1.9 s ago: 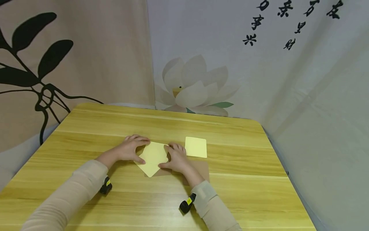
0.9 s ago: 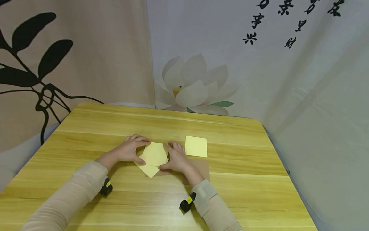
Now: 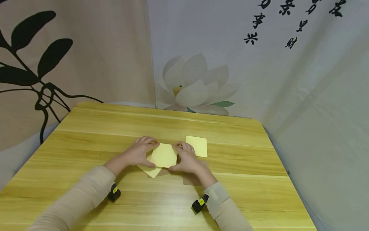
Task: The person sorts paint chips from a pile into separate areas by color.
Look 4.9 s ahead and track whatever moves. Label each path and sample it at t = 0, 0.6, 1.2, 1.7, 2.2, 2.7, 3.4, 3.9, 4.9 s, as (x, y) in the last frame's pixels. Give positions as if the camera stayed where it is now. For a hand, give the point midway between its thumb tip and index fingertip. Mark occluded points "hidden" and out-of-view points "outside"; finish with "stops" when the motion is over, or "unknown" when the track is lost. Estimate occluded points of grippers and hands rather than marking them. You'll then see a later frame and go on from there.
yellow square paint chip: (164, 155) (181, 153) (193, 148) (196, 146) stops
left hand: (155, 155) (172, 153) (183, 148) (187, 146) (188, 146) (186, 145) (177, 146) (165, 152) (147, 158)
right hand: (167, 156) (184, 153) (195, 148) (198, 146) (198, 146) (198, 146) (194, 147) (185, 150) (159, 161)

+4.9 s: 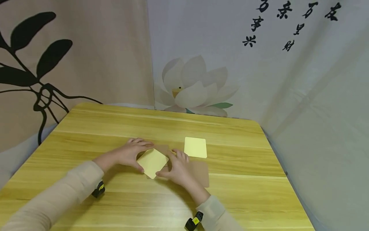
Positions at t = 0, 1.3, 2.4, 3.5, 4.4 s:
yellow square paint chip: (152, 163) (151, 163) (168, 161) (192, 150) (196, 147)
left hand: (147, 159) (145, 161) (162, 160) (186, 150) (190, 147)
right hand: (158, 162) (152, 166) (170, 163) (194, 151) (198, 147)

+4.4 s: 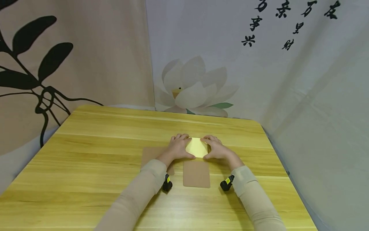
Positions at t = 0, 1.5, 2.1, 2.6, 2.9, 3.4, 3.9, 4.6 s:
left hand: (191, 148) (183, 150) (171, 153) (157, 154) (151, 156) (146, 158) stops
right hand: (198, 148) (196, 149) (184, 153) (170, 156) (165, 157) (161, 158) stops

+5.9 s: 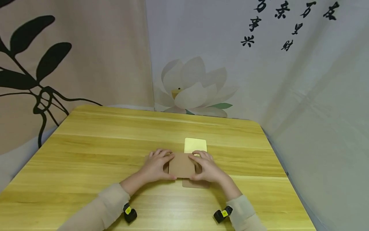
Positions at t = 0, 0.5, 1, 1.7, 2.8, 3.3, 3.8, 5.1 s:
brown square paint chip: (182, 166) (192, 169) (195, 172) (196, 174) stops
left hand: (173, 166) (181, 170) (186, 173) (187, 175) (162, 169) (152, 169) stops
right hand: (186, 166) (195, 170) (199, 173) (199, 175) (183, 170) (167, 168) (163, 165) (161, 167)

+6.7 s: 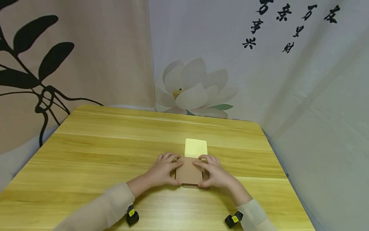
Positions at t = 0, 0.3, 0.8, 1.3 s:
brown square paint chip: (189, 171) (194, 173) stops
left hand: (180, 173) (185, 174) stops

